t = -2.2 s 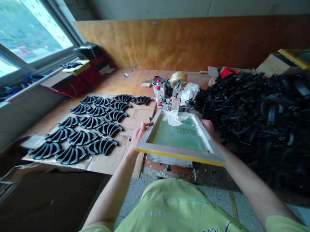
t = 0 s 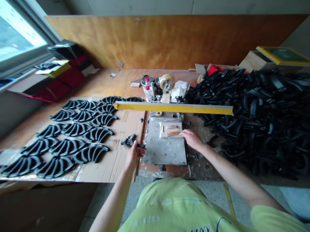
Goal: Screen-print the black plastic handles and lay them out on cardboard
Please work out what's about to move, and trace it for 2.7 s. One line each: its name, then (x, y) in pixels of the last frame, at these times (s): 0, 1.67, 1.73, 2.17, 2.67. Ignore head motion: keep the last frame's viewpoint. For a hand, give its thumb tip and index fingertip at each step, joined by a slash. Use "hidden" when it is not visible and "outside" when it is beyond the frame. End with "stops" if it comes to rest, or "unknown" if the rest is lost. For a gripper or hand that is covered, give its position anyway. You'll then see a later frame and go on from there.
aluminium screen-printing frame with green mesh: (170, 107) (170, 132) (169, 138) stops
small wooden squeegee: (166, 99) (166, 99) (166, 99) (163, 115) (163, 131)
curved black plastic handle: (139, 146) hidden hidden (119, 149) (119, 149)
left hand: (137, 142)/(144, 148) (135, 125)/(142, 126) (140, 133)/(144, 132) (147, 142)/(146, 138) (147, 143)/(147, 138)

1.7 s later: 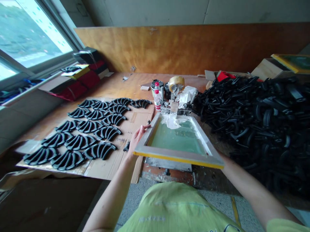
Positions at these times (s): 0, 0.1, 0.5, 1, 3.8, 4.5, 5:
aluminium screen-printing frame with green mesh: (176, 137) (175, 142) (173, 144) (173, 143) (177, 136) (173, 143) (173, 145)
small wooden squeegee: (174, 108) (174, 108) (172, 119) (171, 135) (176, 108) (174, 133) (173, 118)
left hand: (145, 127)/(151, 128) (148, 134)/(151, 134) (153, 144)/(152, 140) (153, 145)/(153, 141) (142, 125)/(150, 126) (153, 145)/(153, 141) (153, 144)/(151, 140)

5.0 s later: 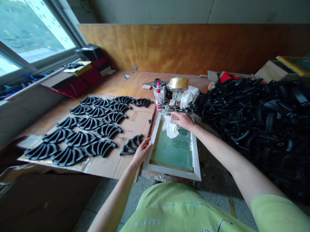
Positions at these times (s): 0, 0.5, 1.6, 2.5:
aluminium screen-printing frame with green mesh: (173, 145) (177, 112) stops
small wooden squeegee: (174, 118) (177, 103) stops
curved black plastic handle: hidden (177, 134) (126, 160) (125, 158)
left hand: (153, 143)/(152, 139) (145, 107)/(153, 109) (124, 157)/(128, 163) (125, 157)/(127, 164)
right hand: (173, 122)/(171, 114) (190, 125)/(190, 123) (137, 147)/(138, 146) (136, 145)/(138, 144)

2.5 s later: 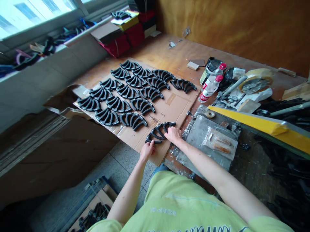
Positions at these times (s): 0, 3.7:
curved black plastic handle: (153, 140) (193, 151)
left hand: (154, 140)/(154, 146) (215, 163)/(206, 165)
right hand: (167, 133)/(169, 133) outside

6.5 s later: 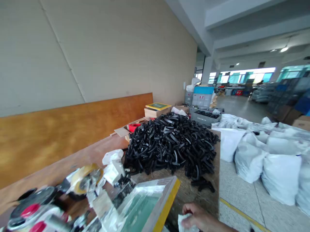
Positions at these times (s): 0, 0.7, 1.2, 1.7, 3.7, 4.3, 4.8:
clear plastic bottle with red cap: (48, 229) outside outside outside (45, 231) stops
crumpled white wiping cloth: (186, 224) (177, 198) (174, 227) (179, 220) outside outside outside
right hand: (184, 226)/(183, 216) (179, 195)/(180, 192) (177, 223)/(169, 219) (177, 215)/(171, 216) outside/(164, 230) outside outside

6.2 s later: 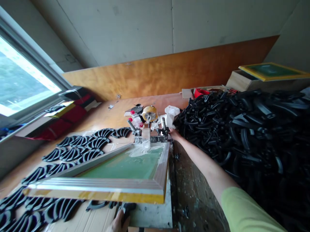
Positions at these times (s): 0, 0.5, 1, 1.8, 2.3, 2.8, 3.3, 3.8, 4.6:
aluminium screen-printing frame with green mesh: (124, 168) (124, 168) (124, 168) (124, 168) (124, 168) (124, 201) (141, 190) (142, 188) (122, 194)
small wooden squeegee: (146, 136) (146, 136) (146, 136) (146, 136) (146, 136) (146, 136) (150, 151) (144, 174) (144, 140)
curved black plastic handle: hidden hidden (163, 191) (152, 175) (147, 173) hidden hidden hidden hidden
right hand: (168, 131)/(166, 130) (178, 135)/(178, 133) (190, 163)/(190, 157) (159, 176)/(155, 172) (152, 170)/(149, 167) unknown

